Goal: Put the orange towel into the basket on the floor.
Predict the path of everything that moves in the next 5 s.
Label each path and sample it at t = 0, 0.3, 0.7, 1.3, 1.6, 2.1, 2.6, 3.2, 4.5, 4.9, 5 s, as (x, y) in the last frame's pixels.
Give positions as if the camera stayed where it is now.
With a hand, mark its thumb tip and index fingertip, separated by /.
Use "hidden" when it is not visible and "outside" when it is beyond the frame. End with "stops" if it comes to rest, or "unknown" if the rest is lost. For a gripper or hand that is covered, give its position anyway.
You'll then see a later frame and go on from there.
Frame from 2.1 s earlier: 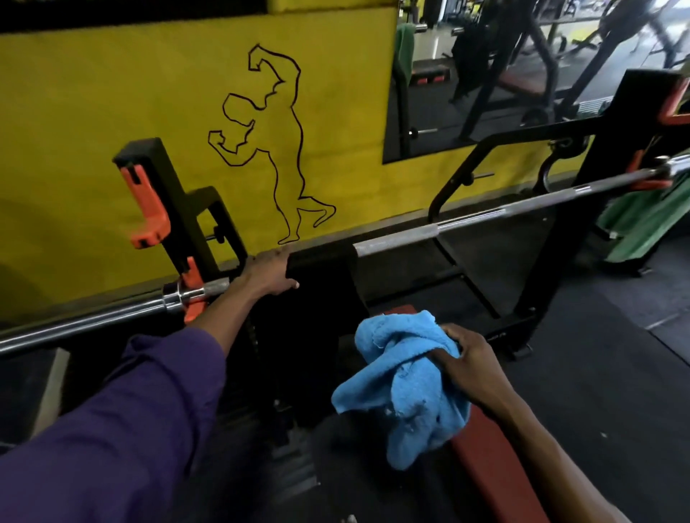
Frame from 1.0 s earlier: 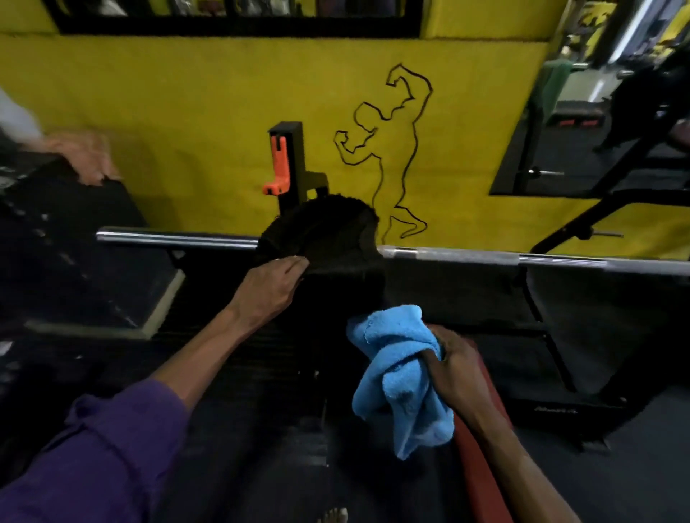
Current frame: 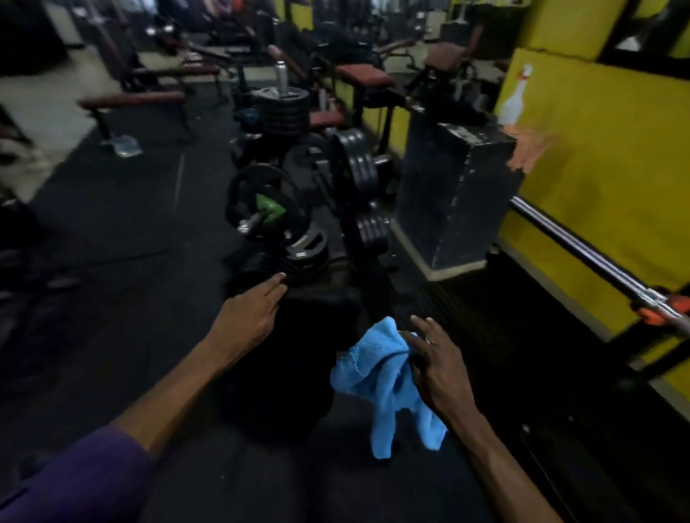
blue towel: (386, 383) (263, 352) (168, 326) (142, 250) (122, 212) (104, 182) (118, 140) (136, 120) (179, 85) (186, 78) (188, 76)
black towel: (289, 361) (180, 380) (92, 368) (90, 278) (82, 238) (63, 190) (86, 147) (109, 122) (155, 85) (160, 78) (165, 78)
left hand: (273, 307)/(280, 292) (138, 326)/(144, 316) (55, 320)/(61, 311) (53, 249)/(54, 246) (51, 214)/(51, 214) (50, 166)/(50, 167) (70, 126)/(71, 131) (98, 103)/(101, 111) (145, 72)/(145, 74) (153, 66)/(153, 67) (157, 66)/(156, 66)
right hand: (419, 361)/(400, 334) (287, 323)/(265, 305) (191, 288)/(174, 280) (153, 222)/(141, 217) (136, 193)/(127, 189) (118, 160)/(112, 152) (130, 127)/(125, 121) (146, 107)/(141, 101) (187, 76)/(184, 71) (194, 70)/(192, 66) (196, 69)/(194, 64)

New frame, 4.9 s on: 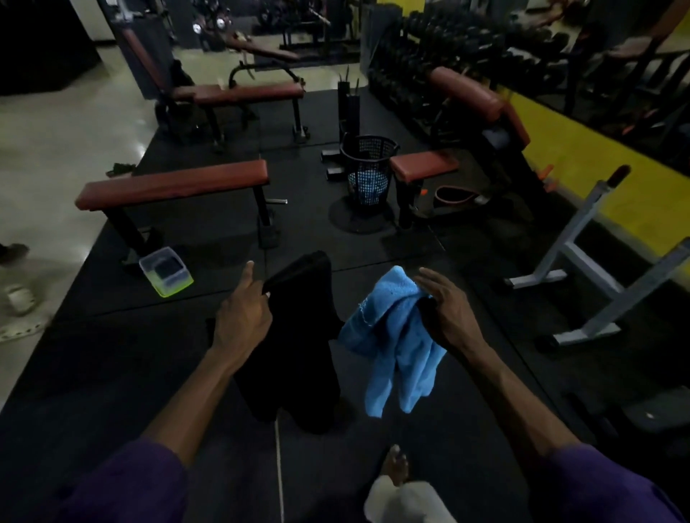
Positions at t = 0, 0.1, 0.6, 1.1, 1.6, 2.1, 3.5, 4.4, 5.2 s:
blue towel: (394, 336) (388, 318) (372, 253) (368, 208) (357, 180) (362, 154) (379, 159) (387, 155) (377, 204)
black towel: (293, 340) (296, 321) (308, 255) (312, 199) (313, 166) (322, 138) (377, 137) (361, 159) (361, 159)
left hand: (265, 291)/(261, 288) (270, 269)/(266, 258) (290, 190)/(286, 187) (293, 139)/(294, 137) (302, 102)/(302, 103) (311, 79)/(311, 83) (364, 89)/(366, 91) (354, 100)/(353, 103) (364, 151)/(372, 150)
right hand: (428, 302)/(413, 275) (420, 276)/(408, 251) (393, 190)/(387, 174) (376, 139)/(369, 135) (363, 110)/(359, 108) (366, 91)/(363, 87) (375, 96)/(377, 96) (381, 97)/(383, 98) (363, 160)/(367, 163)

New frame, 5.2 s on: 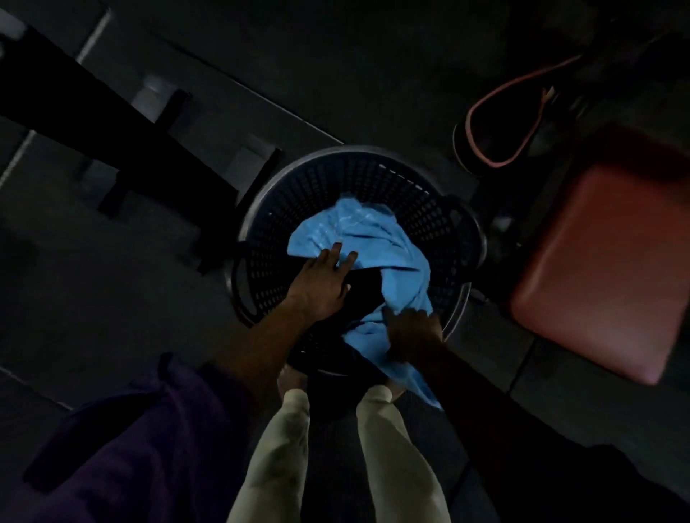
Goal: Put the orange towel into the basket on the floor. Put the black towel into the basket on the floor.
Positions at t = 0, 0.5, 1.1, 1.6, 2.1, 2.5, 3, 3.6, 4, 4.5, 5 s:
blue towel: (386, 275) (369, 257) (369, 257) (369, 257) hidden hidden hidden hidden hidden hidden hidden
left hand: (347, 287)/(350, 250) (335, 288)/(339, 254) (339, 283)/(334, 268) (625, 300)/(603, 333) unknown
right hand: (390, 340)/(388, 313) (355, 310)/(363, 268) (362, 303)/(375, 265) outside unknown

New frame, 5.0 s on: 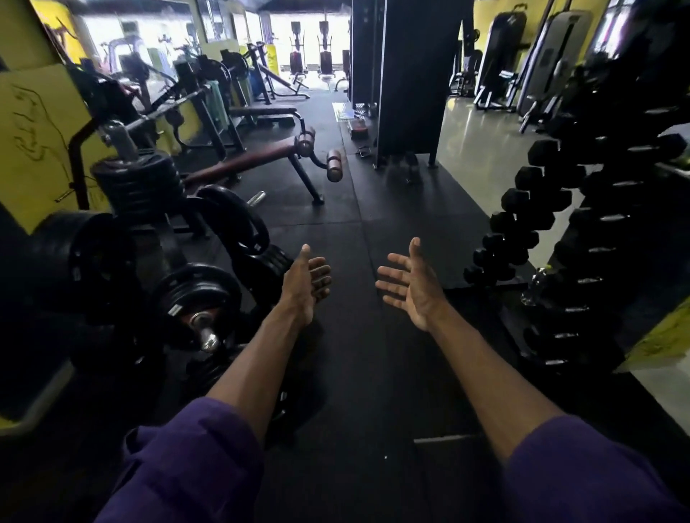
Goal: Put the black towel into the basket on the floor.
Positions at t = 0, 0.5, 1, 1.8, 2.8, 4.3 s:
left hand: (313, 242)/(332, 259) (336, 178)/(348, 190) (335, 139)/(344, 150) (344, 106)/(351, 115) (343, 85)/(347, 90) (307, 77)/(310, 81)
right hand: (414, 235)/(387, 253) (406, 164)/(388, 184) (386, 133)/(372, 151) (380, 100)/(370, 113) (369, 79)/(362, 88) (320, 72)/(317, 79)

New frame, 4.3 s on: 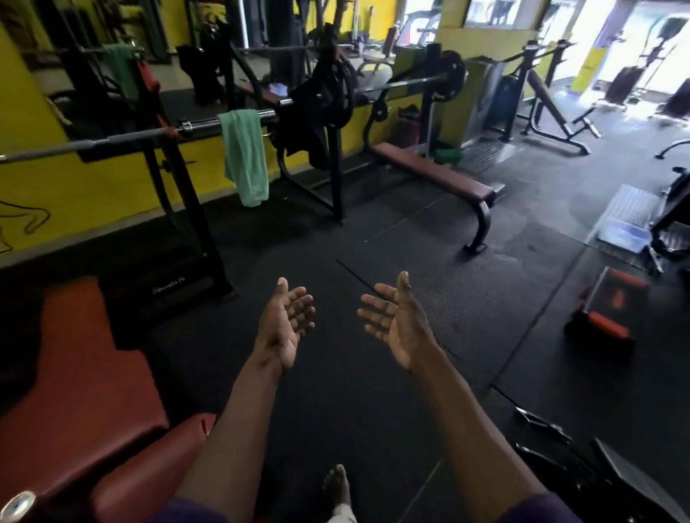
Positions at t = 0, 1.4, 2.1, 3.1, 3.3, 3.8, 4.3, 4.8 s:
green towel: (245, 154) (245, 154) (245, 155) (280, 131) (277, 131) (295, 145) (311, 161) (364, 203)
black towel: (301, 129) (301, 129) (301, 129) (305, 136) (304, 132) (304, 133) (293, 139) (326, 192)
left hand: (286, 279)/(312, 291) (270, 122)/(278, 132) (252, 119)/(241, 111) (277, 91)/(273, 90) (279, 90)/(275, 91) (292, 101)/(287, 101) (314, 115)/(309, 114) (367, 148)/(360, 147)
right hand: (400, 275)/(372, 289) (329, 115)/(319, 129) (302, 92)/(295, 104) (303, 99)/(307, 98) (306, 99)/(309, 100) (314, 104)/(315, 106) (317, 115)/(317, 109) (338, 142)/(329, 140)

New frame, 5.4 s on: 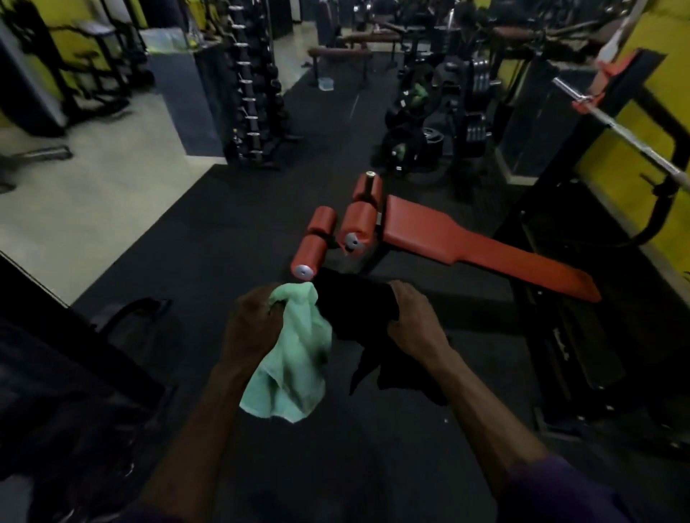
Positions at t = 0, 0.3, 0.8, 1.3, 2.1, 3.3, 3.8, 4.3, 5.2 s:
green towel: (291, 354) (260, 289) (224, 205) (193, 160) (204, 108) (273, 69) (297, 58) (315, 48) (342, 35)
black towel: (375, 327) (334, 282) (290, 201) (262, 171) (255, 124) (305, 81) (325, 70) (339, 61) (363, 49)
left hand: (281, 299)/(291, 294) (236, 249)/(243, 240) (201, 180)/(201, 170) (176, 135)/(180, 127) (201, 90)/(203, 87) (273, 55)/(274, 55) (297, 46)/(297, 46) (315, 38)/(315, 39) (342, 27)/(341, 28)
right hand: (396, 321)/(386, 295) (343, 251)/(335, 236) (292, 168)/(290, 163) (257, 134)/(256, 130) (253, 92)/(252, 91) (306, 57)/(306, 56) (326, 49)/(327, 47) (342, 41)/(342, 39) (365, 31)/(365, 31)

